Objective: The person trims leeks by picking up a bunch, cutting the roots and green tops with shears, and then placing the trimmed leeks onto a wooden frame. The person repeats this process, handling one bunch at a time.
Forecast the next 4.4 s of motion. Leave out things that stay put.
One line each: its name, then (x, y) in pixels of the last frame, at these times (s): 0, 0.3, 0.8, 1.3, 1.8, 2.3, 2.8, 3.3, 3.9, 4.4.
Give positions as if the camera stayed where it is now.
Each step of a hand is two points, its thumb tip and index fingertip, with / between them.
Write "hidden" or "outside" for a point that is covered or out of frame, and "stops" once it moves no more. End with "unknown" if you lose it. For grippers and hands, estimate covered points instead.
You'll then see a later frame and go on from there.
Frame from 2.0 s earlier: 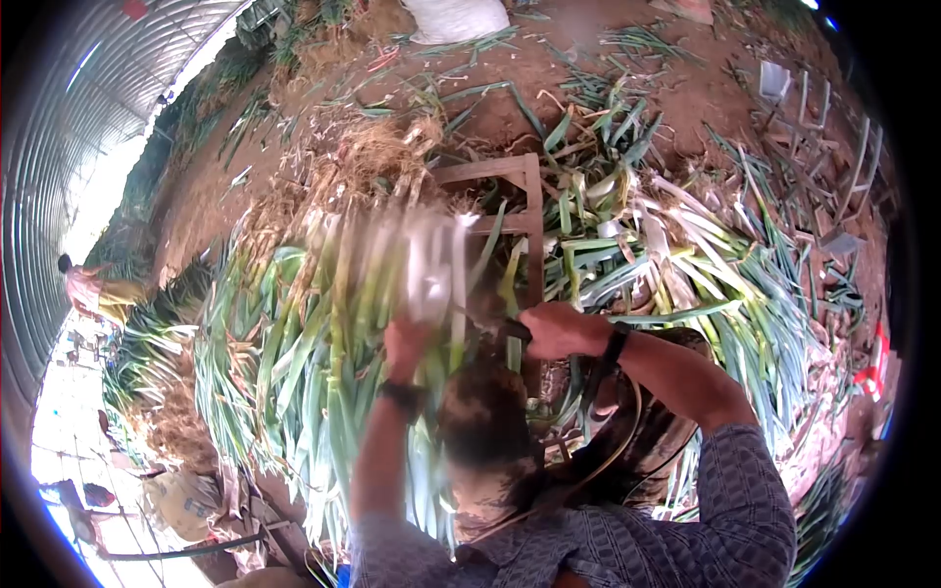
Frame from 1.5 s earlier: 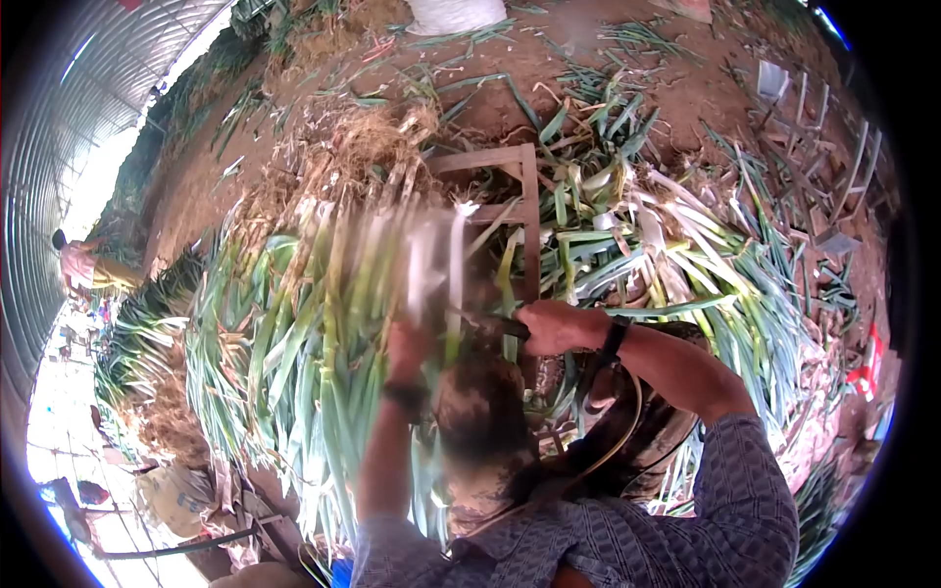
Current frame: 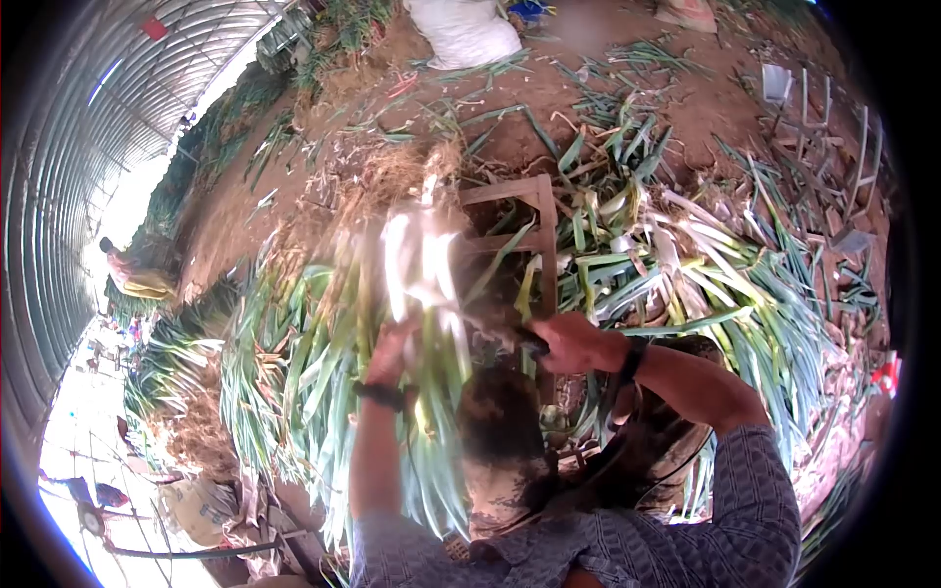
black-handled trimming tool with hose: (510, 335) (524, 277) (504, 362) (491, 344) (489, 345) (496, 358) (491, 340) (492, 352) (483, 331) (482, 261)
bunch of white-stemmed leeks: (418, 301) (427, 299) (406, 318) (412, 308) (412, 321) (409, 322) (397, 319) (385, 314) (393, 309) (404, 306)
left hand: (422, 318)/(424, 312) (422, 317)/(424, 309) (403, 305)/(399, 303) (401, 293)/(399, 287) (403, 313)/(400, 303) (398, 313)/(394, 307) (397, 313)/(396, 301) (385, 304)/(385, 295) (398, 296)/(394, 288) (413, 302)/(411, 296)
right hand: (543, 351)/(533, 335) (539, 319)/(535, 295) (536, 374)/(523, 355) (524, 358)/(509, 333) (522, 361)/(515, 342) (530, 370)/(524, 356) (520, 359)/(509, 338) (527, 366)/(513, 344) (498, 333)/(487, 317) (494, 293)/(500, 271)

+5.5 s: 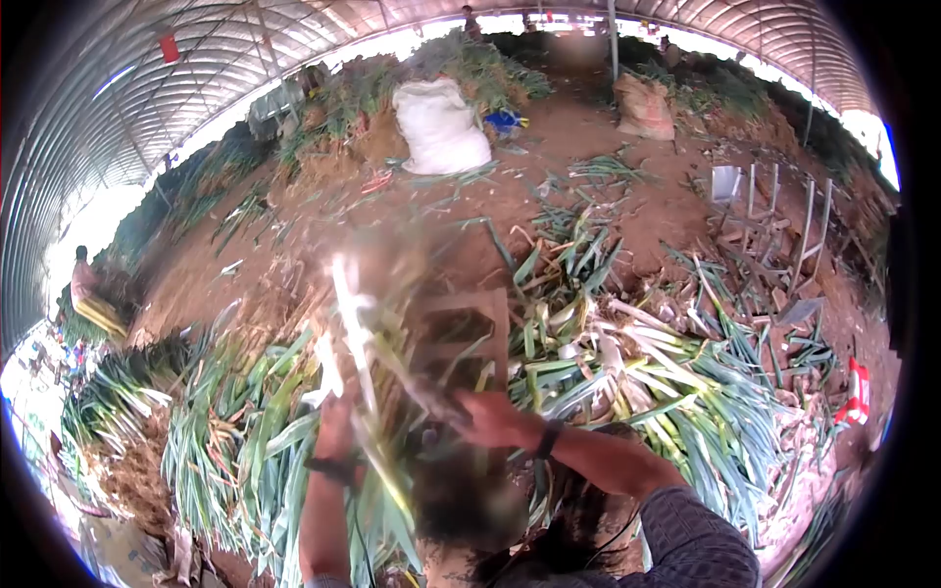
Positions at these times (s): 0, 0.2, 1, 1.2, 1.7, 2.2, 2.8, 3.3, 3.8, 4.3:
black-handled trimming tool with hose: (438, 404) (442, 390) (438, 404) (455, 413) (451, 427) (441, 436) (446, 438) (443, 437) (465, 412) hidden
bunch of white-stemmed leeks: (360, 412) (351, 402) (353, 389) (362, 409) (361, 423) (346, 436) (361, 450) (356, 455) (236, 359) hidden
left hand: (355, 381)/(360, 377) (347, 374)/(354, 374) (365, 375)/(365, 373) (376, 388)/(376, 387) (370, 409)/(376, 414) (340, 407)/(345, 412) (377, 449)/(377, 446) (364, 449)/(362, 442) (130, 235)/(135, 223) unknown
right hand: (456, 420)/(452, 398) (454, 413)/(453, 392) (458, 426)/(456, 404) (487, 429)/(478, 419) (472, 442)/(461, 422) (463, 447)/(448, 434) (475, 455)/(462, 436) (467, 452)/(441, 428) (488, 427)/(481, 412) unknown

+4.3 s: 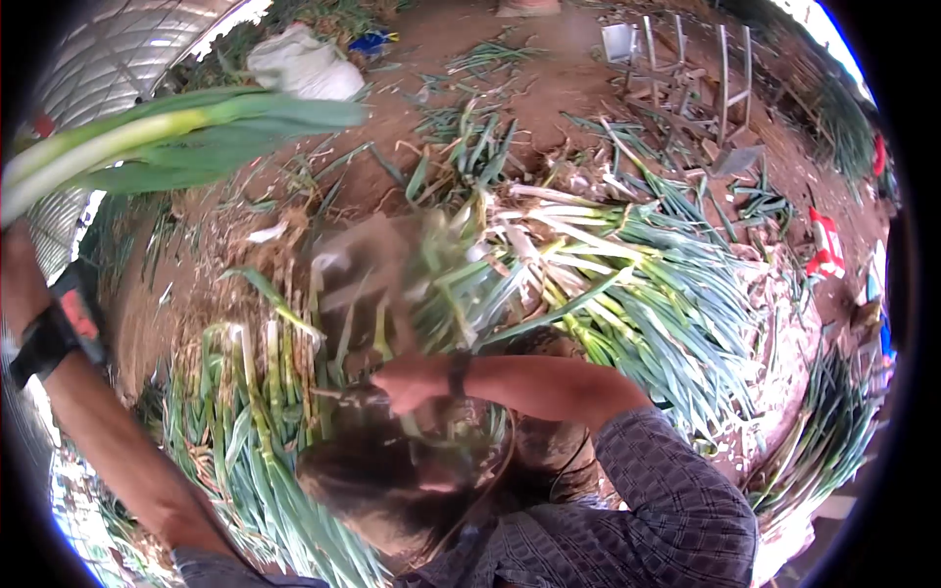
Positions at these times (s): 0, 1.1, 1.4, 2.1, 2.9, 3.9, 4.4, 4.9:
black-handled trimming tool with hose: hidden (338, 362) (313, 351) (322, 390) (329, 416) (304, 346) (314, 403) (308, 398)
single long leek: hidden hidden hidden (275, 421) (280, 414) (276, 390) (237, 411) (242, 397)

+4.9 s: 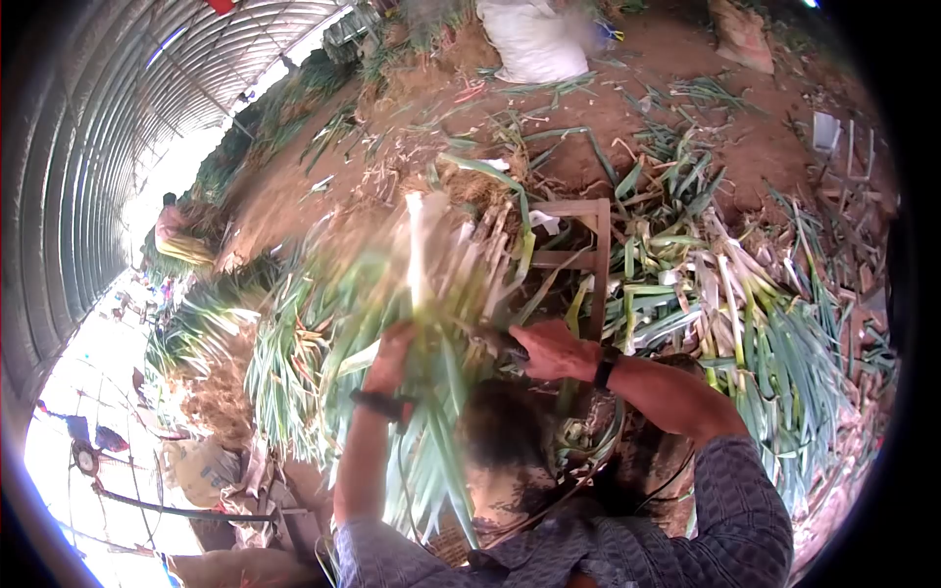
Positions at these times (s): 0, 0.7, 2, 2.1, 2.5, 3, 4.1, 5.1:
black-handled trimming tool with hose: (497, 340) (508, 369) (508, 313) (508, 308) (516, 307) (533, 359) (573, 305) (509, 331)
single long leek: (421, 309) (413, 344) (414, 323) (428, 332) (459, 365) (450, 373) (483, 363) (517, 318)
left hand: (417, 330)/(425, 325) (407, 342)/(424, 347) (421, 329)/(430, 332) (434, 349)/(443, 347) (472, 390)/(468, 385) (469, 389)/(471, 384) (490, 381)/(487, 379) (434, 336)/(433, 333)
right hand: (526, 355)/(523, 338) (533, 375)/(511, 357) (531, 334)/(522, 312) (531, 329)/(524, 308) (533, 332)/(528, 315) (567, 360)/(550, 346) (593, 330)/(595, 319) (531, 346)/(532, 333)

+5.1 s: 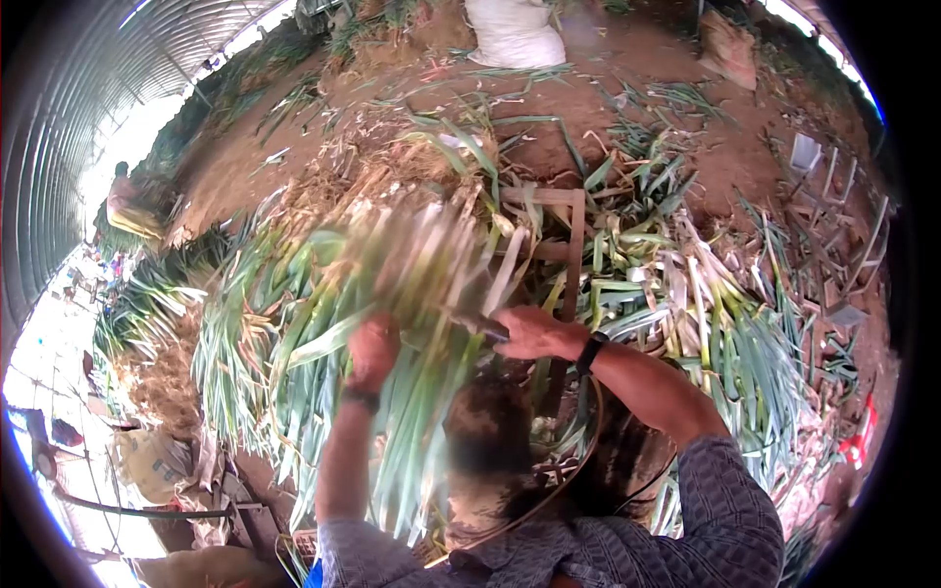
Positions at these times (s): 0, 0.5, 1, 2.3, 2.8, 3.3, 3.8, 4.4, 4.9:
black-handled trimming tool with hose: (479, 325) (485, 331) (514, 278) (494, 340) (499, 300) (504, 284) (490, 367) (491, 363) (497, 358)
single long leek: (400, 306) (409, 310) (454, 310) (414, 304) (421, 325) (423, 345) (364, 325) (388, 307) (395, 303)
left hand: (395, 327)/(394, 324) (418, 327)/(406, 321) (455, 352)/(441, 351) (413, 318)/(419, 319) (418, 342)/(430, 342) (421, 360)/(433, 361) (363, 332)/(383, 335) (381, 319)/(386, 313) (391, 317)/(397, 311)
right hand: (504, 342)/(504, 328) (513, 342)/(508, 327) (525, 304)/(531, 295) (527, 347)/(527, 337) (516, 330)/(520, 314) (518, 316)/(518, 307) (533, 374)/(502, 355) (534, 370)/(514, 349) (532, 369)/(524, 350)

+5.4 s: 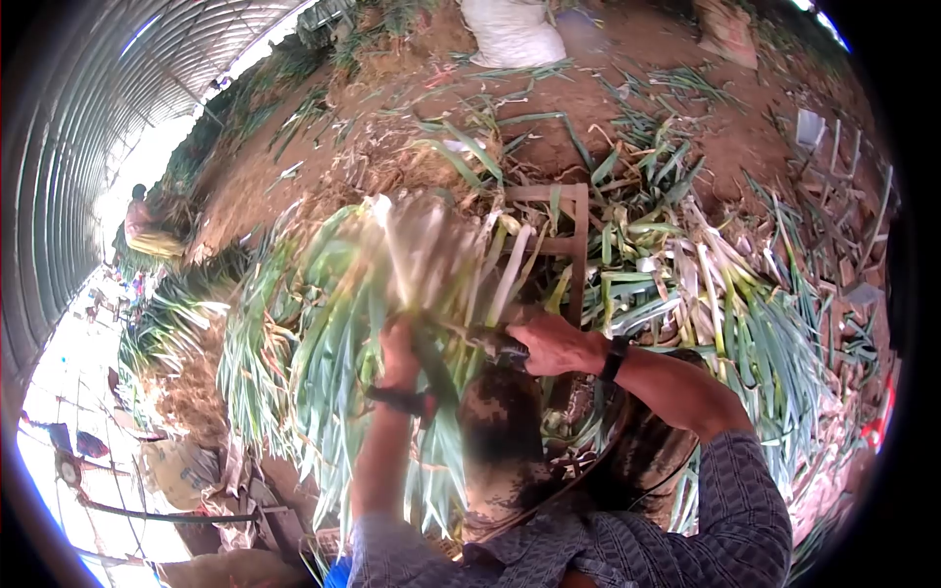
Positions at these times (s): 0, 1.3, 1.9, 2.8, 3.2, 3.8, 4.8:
black-handled trimming tool with hose: (496, 343) (529, 326) (535, 331) (545, 301) (559, 308) (548, 313) (557, 286)
single long leek: (407, 298) (464, 312) (463, 310) (491, 344) (478, 341) (484, 342) (492, 330)
left hand: (406, 315)/(416, 312) (469, 334)/(455, 324) (467, 323)/(462, 320) (456, 371)/(478, 359) (454, 371)/(469, 353) (465, 375)/(473, 362) (473, 349)/(481, 339)
right hand: (532, 350)/(527, 343) (559, 347)/(551, 329) (565, 350)/(563, 337) (552, 338)/(557, 317) (581, 341)/(576, 322) (569, 330)/(561, 313) (569, 313)/(575, 305)

